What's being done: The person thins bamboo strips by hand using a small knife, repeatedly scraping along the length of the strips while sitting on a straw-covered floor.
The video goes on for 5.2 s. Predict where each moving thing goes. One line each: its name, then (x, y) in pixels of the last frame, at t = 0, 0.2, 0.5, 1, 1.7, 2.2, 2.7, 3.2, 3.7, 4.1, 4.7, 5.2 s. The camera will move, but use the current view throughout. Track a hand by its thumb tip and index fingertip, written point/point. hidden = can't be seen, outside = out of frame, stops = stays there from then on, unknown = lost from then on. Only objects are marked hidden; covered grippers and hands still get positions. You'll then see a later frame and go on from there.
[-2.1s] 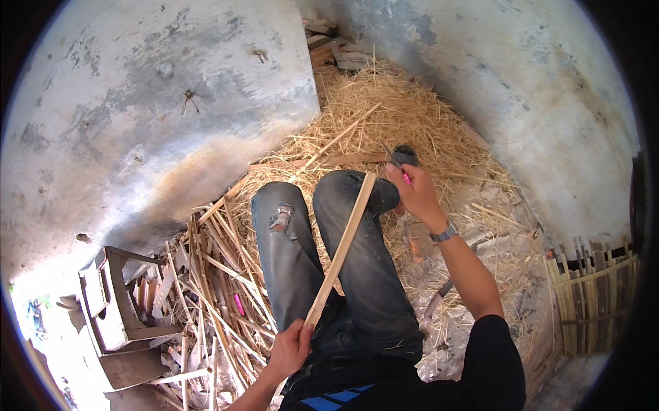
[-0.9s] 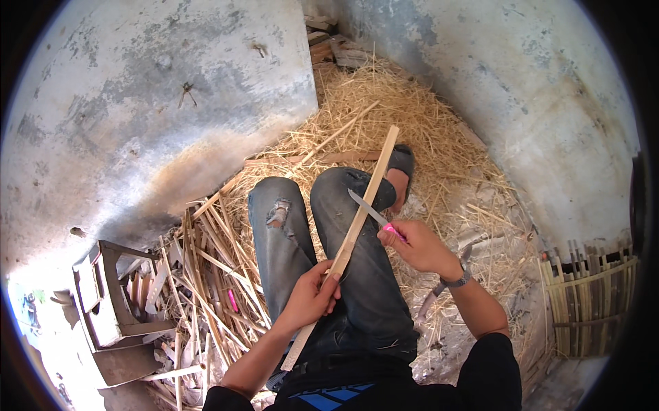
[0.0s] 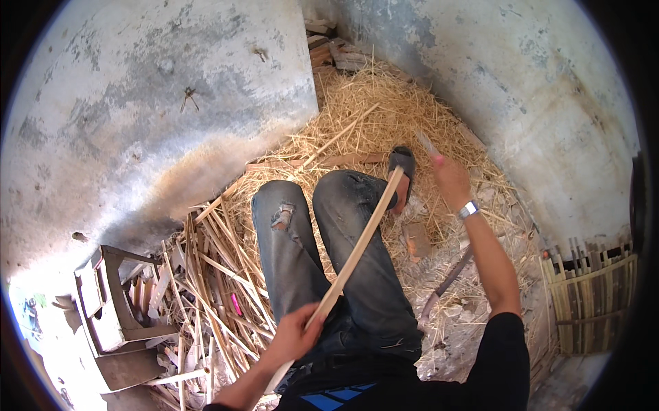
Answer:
flat bamboo strip: (343, 277) (336, 280) (344, 261) (339, 274) (336, 275) (338, 280) (335, 281) (342, 266) (346, 258) (340, 259) (334, 297) (341, 274)
small knife with pink handle: (433, 153) (434, 148) (365, 238) (390, 200) (367, 232) (426, 161) (396, 188) (391, 191) (365, 239) (360, 237) (432, 165) (380, 211)
left hand: (322, 315)/(325, 306) (315, 323)/(317, 315) (330, 300)/(336, 292) (323, 316)/(328, 308) (317, 320)/(323, 313) (310, 332)/(313, 327) (312, 329)/(314, 321) (321, 313)/(324, 304) (328, 287)/(337, 278) (324, 286)/(337, 280) (302, 334)/(314, 327) (315, 306)/(332, 303)
right hand: (423, 167)/(431, 172) (434, 155)/(438, 167) (365, 243)/(384, 244) (388, 205)/(403, 208) (368, 232)/(388, 236) (414, 173)/(428, 181) (393, 187)/(400, 204) (373, 201)/(396, 213) (361, 247)/(379, 253) (354, 244)/(374, 247) (417, 162)/(425, 178) (363, 227)/(389, 231)

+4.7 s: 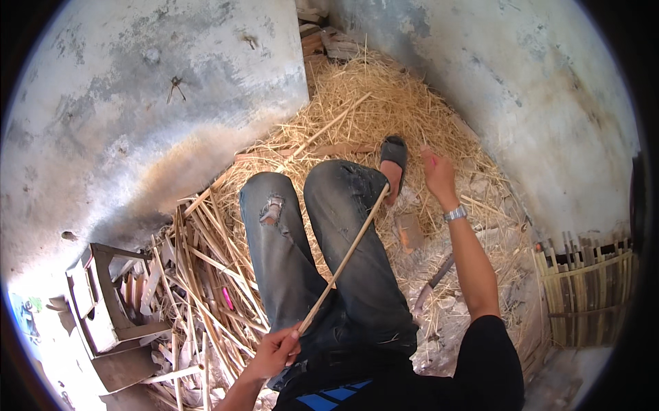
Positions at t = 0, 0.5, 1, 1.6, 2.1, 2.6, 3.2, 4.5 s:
flat bamboo strip: (328, 289) (335, 265) (334, 264) (335, 283) (338, 276) (335, 284) (328, 278) (339, 260)
small knife with pink handle: (429, 154) (376, 201) (368, 221) (410, 174) (369, 240) (414, 177) (406, 179) (356, 252)
left hand: (296, 328)/(308, 320) (310, 299)/(327, 296) (311, 297)/(331, 295) (301, 320)/(320, 320) (306, 315)/(326, 316) (297, 327)/(313, 327) (294, 326)/(312, 324) (319, 296)/(331, 289)
right hand: (415, 150)/(423, 167) (359, 217)/(385, 221) (360, 231)/(379, 233) (395, 170)/(406, 190) (364, 244)/(383, 247) (409, 181)/(417, 196) (384, 184)/(402, 201) (353, 257)/(375, 258)

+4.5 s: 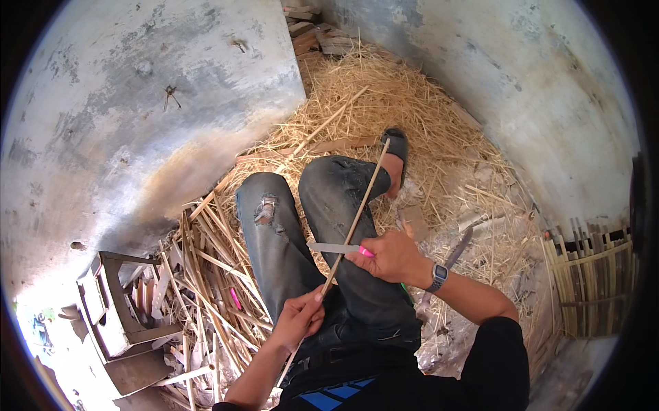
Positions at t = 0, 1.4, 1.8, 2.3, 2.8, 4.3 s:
flat bamboo strip: (339, 259) (329, 252) (324, 238) (329, 238) (312, 264) (325, 265)
small knife with pink handle: (354, 250) (379, 189) (349, 228) (348, 228) (364, 182) (373, 174)
left hand: (319, 295)/(332, 288) (309, 298)/(319, 297) (321, 259)/(326, 267) (328, 259)/(331, 267) (303, 302)/(303, 311) (302, 309)/(308, 325)
right hand: (351, 255)/(374, 256) (373, 191)/(385, 207) (344, 233)/(367, 239) (340, 234)/(364, 239) (361, 180)/(377, 192) (354, 179)/(379, 194)

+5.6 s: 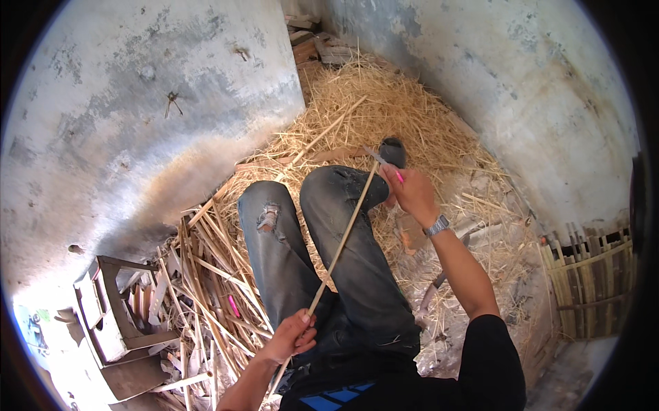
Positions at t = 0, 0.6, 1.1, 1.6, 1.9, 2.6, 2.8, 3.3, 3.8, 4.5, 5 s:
flat bamboo strip: (329, 271) (336, 256) (333, 257) (329, 266) (330, 261) (332, 261) (329, 258) (332, 244) (334, 243) (325, 268) (327, 268)
small knife with pink handle: (391, 169) (361, 236) (367, 197) (376, 152) (364, 168) (366, 168) (350, 219) (349, 220) (355, 218) (375, 154) (365, 218)
left hand: (309, 314)/(311, 325) (328, 294)/(327, 298) (323, 294)/(326, 297) (318, 302)/(322, 301) (319, 301)/(325, 296) (320, 297)/(325, 284) (320, 292)/(325, 280) (326, 268)/(334, 261) (321, 268)/(336, 265) (307, 319)/(315, 309) (317, 311)/(318, 300)
right hand: (387, 169)/(397, 188) (362, 239)/(373, 243) (370, 197)/(376, 207) (379, 153)/(384, 168) (368, 165)/(375, 175) (370, 174)/(376, 187) (353, 217)/(363, 226) (352, 219)/(362, 231) (339, 225)/(361, 231) (376, 162)/(376, 177) (360, 224)/(378, 230)

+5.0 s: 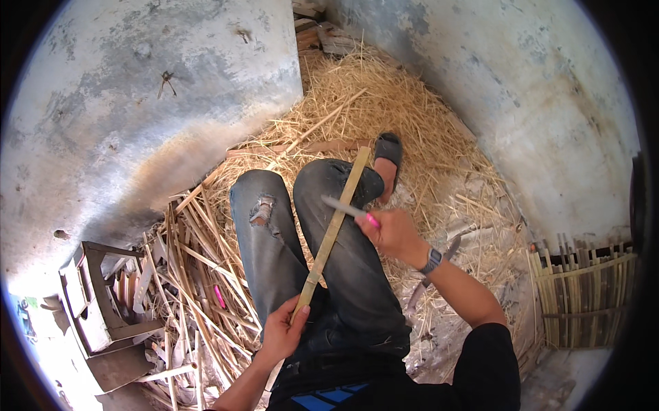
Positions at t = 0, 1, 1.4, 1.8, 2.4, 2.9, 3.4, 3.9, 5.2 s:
small knife with pink handle: (362, 215) (399, 163) (371, 180) (354, 202) (383, 147) (367, 176) (355, 186) (349, 213) (345, 220)
left hand: (308, 309)/(308, 297) (299, 311)/(314, 306) (291, 307)/(313, 309) (295, 308)/(315, 307) (290, 306)/(313, 308) (283, 309)/(314, 312) (283, 308)/(313, 311) (288, 309)/(319, 318) (295, 302)/(319, 324)
right hand: (357, 221)/(374, 228) (379, 164)/(388, 179) (358, 196)/(376, 202) (353, 214)/(376, 217) (372, 160)/(385, 177) (357, 191)/(374, 196) (356, 181)/(373, 186) (345, 222)/(364, 226) (340, 226)/(361, 231)

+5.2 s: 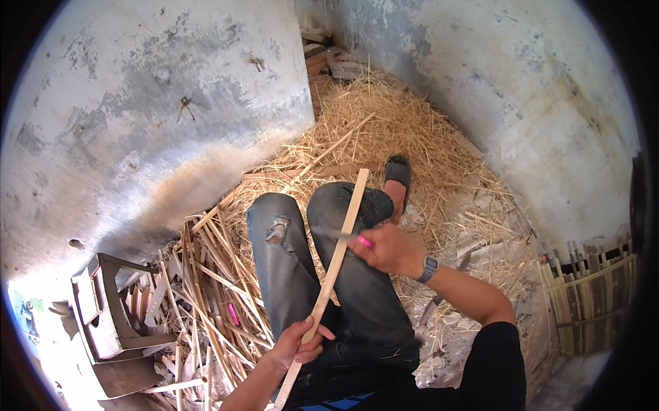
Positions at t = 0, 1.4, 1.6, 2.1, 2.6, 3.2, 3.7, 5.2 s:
flat bamboo strip: (328, 284) (328, 289) (320, 289) (332, 282) (333, 283) (337, 278) stops
small knife with pink handle: (356, 238) (382, 188) (369, 200) (366, 210) (364, 239) (375, 218) (370, 224) (366, 240)
left hand: (308, 316)/(331, 337) (301, 333)/(301, 351) (298, 336)/(299, 354) (313, 325)/(322, 343) (314, 321)/(325, 338) (320, 309)/(335, 316) (327, 296)/(342, 303) (327, 291)/(328, 301)
right hand: (351, 244)/(371, 249) (372, 191)/(389, 204) (367, 197)/(385, 211) (348, 222)/(374, 234) (343, 265)/(378, 259) (380, 215)/(384, 226) (370, 224)/(379, 235) (368, 239)/(377, 253)

